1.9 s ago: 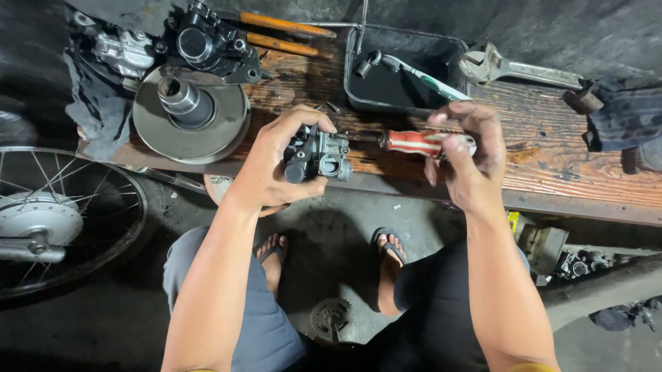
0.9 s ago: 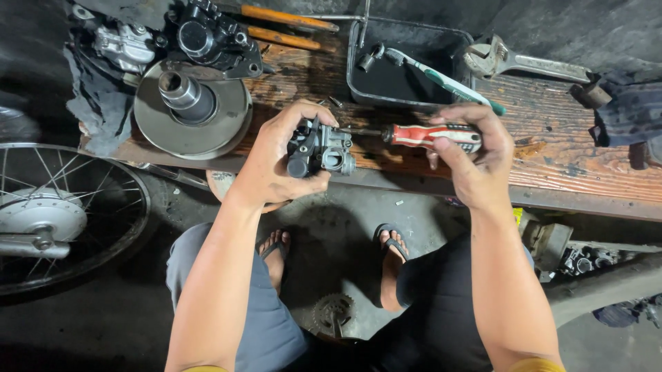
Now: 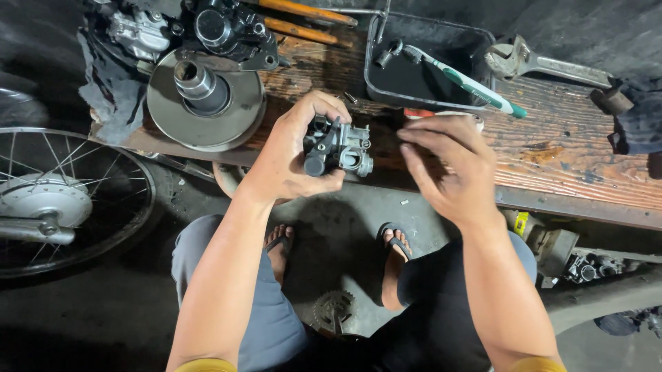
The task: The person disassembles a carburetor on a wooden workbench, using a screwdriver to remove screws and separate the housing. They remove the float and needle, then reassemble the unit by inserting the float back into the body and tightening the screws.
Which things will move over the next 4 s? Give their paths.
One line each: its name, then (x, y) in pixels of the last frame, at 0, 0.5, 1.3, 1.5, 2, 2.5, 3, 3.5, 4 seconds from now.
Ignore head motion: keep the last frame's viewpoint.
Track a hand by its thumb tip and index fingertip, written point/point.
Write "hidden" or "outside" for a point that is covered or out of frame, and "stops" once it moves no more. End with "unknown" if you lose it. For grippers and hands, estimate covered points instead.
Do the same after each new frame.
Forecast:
small metal screw: (367, 129) (350, 127) (346, 124) (347, 122) (353, 95) hidden hidden hidden hidden
left hand: (342, 168)/(339, 124) (337, 170)/(336, 125) (337, 174)/(338, 117) (335, 172)/(336, 117) (334, 175)/(336, 122) (334, 179)/(335, 128) (339, 174)/(344, 131) stops
right hand: (407, 140)/(401, 135) (360, 133)/(359, 129) (357, 137)/(360, 127) (356, 136)/(361, 124) (369, 97)/(362, 89) (367, 96)/(349, 81) (372, 164)/(371, 156) (378, 173)/(372, 153) (379, 162)/(376, 147)

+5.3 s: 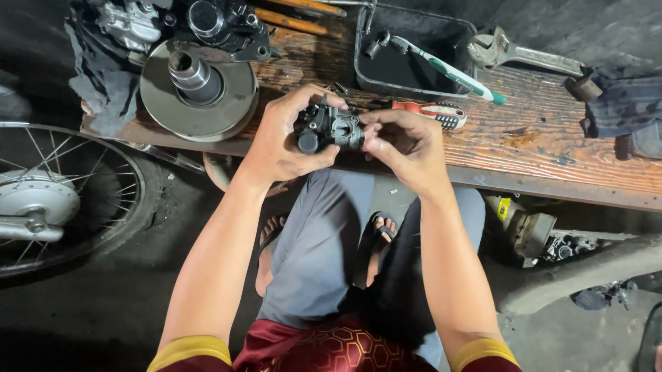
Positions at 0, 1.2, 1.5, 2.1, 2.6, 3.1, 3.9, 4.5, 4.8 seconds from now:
small gray metal cap: (359, 136) (362, 138) (358, 138) (370, 135) (387, 98) (377, 52) stops
gray metal carburetor float bowl: (343, 128) (344, 128) (344, 126) (342, 126) (344, 126) (342, 125) (379, 128) (320, 48) (312, 50)
left hand: (339, 150)/(342, 106) (339, 148)/(340, 104) (339, 147)/(341, 104) (335, 148)/(335, 106) (336, 148)/(341, 106) (331, 146)/(335, 103) (333, 138)/(329, 106) (328, 147)/(323, 110) (329, 146)/(325, 105)
right hand: (365, 143)/(367, 121) (366, 142)/(370, 129) (364, 142)/(367, 135) (364, 147)/(372, 128) (382, 107)/(394, 117) (344, 139)/(356, 118) (380, 129)/(393, 111) (327, 59)/(329, 28) (318, 57)/(318, 37)

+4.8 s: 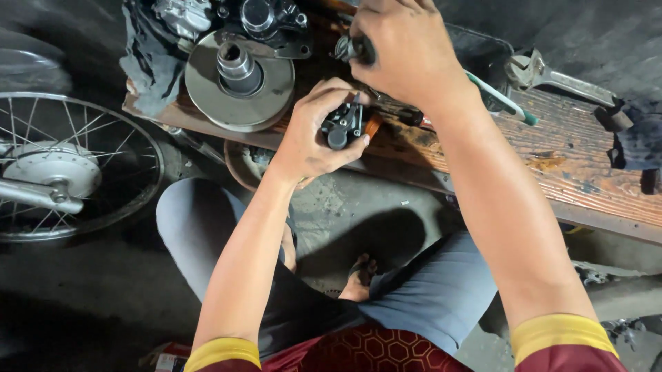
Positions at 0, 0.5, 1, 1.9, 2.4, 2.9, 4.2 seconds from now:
gray metal carburetor float bowl: (355, 49) (351, 66) (347, 59) (414, 113) (345, 53) (353, 56) (353, 56)
left hand: (363, 144)/(366, 102) (362, 141)/(369, 106) (362, 139)/(364, 105) (357, 130)/(360, 98) (359, 133)/(362, 100) (361, 133)/(357, 96) (361, 120)/(360, 92)
right hand: (361, 56)/(364, 36) (354, 82)/(344, 55) (348, 30)/(344, 18) (421, 131)/(415, 90) (354, 67)/(341, 37) (345, 22)/(347, 12) (412, 110)/(411, 101)

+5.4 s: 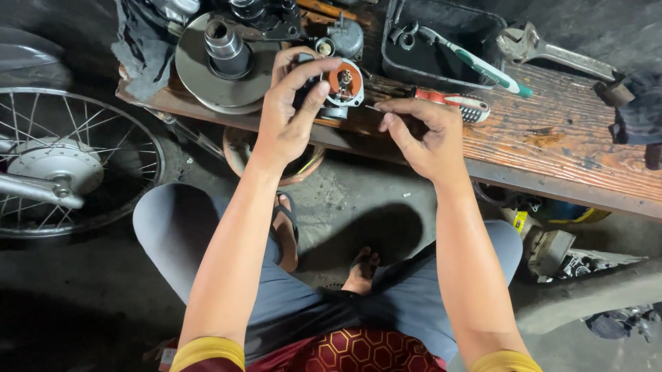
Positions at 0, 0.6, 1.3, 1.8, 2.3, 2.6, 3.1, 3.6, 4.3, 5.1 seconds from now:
carburetor body with orange float: (336, 86) (346, 95) (350, 97) (355, 100) (354, 99) (352, 99) (352, 95) (347, 97) (347, 97) (350, 103)
thin metal pick rod: (398, 114) (397, 118) (391, 118) (395, 126) (393, 131) (393, 118) (394, 120) (393, 115) (389, 107) (384, 121)
left hand: (332, 88)/(337, 67) (348, 112)/(352, 86) (348, 127)/(337, 109) (362, 132)/(356, 75) (366, 132)/(358, 78) (355, 126)/(338, 111) (346, 113)/(346, 118) (338, 116)/(339, 114) (333, 108)/(331, 108) (346, 121)/(336, 115)
right hand: (391, 120)/(383, 108) (383, 121)/(381, 113) (375, 125)/(374, 116) (377, 126)/(380, 116) (378, 128)/(378, 117) (378, 115)/(387, 94) (372, 111)/(375, 84) (372, 113)/(381, 89) (382, 108)/(378, 104) (383, 118)/(378, 117)

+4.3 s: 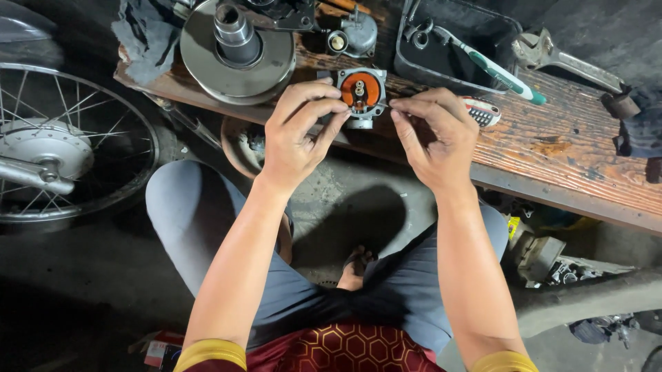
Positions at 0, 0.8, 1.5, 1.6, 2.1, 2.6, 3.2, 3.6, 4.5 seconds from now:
thin metal pick rod: (403, 109) (396, 122) (394, 121) (394, 121) (393, 121) (412, 116) (413, 114) (414, 117) (409, 121)
left hand: (346, 106)/(344, 105) (359, 119)/(349, 113) (365, 119)/(354, 90) (363, 119)/(356, 90) (359, 117)/(355, 90) (361, 124)/(352, 90) (362, 123)/(352, 90) (363, 124)/(352, 91) (362, 126)/(357, 82)
right hand: (395, 109)/(392, 104) (396, 119)/(391, 117) (393, 117)/(391, 116) (391, 117)/(390, 117) (393, 116)/(390, 115) (428, 115)/(433, 110) (436, 116)/(437, 114) (433, 123)/(438, 120) (403, 125)/(417, 116)

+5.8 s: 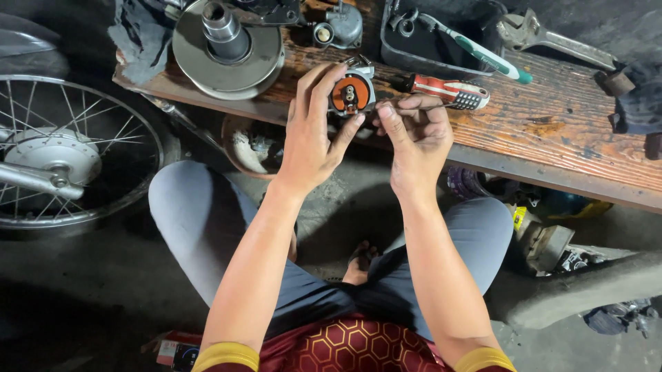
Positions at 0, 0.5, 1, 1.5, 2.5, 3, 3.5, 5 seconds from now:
thin metal pick rod: (403, 110) (407, 115) (413, 118) (414, 118) (397, 122) (397, 125) (408, 125) (395, 120)
left hand: (363, 118)/(342, 68) (362, 117)/(345, 68) (365, 116)/(346, 67) (363, 120)/(348, 69) (365, 116)/(361, 63) (364, 117)/(356, 61) stops
right hand: (387, 114)/(407, 107) (380, 121)/(404, 116) (383, 121)/(405, 118) (384, 121)/(406, 118) (388, 128)/(399, 123) (384, 126)/(388, 120) (392, 130)/(400, 117) (392, 122)/(391, 110)

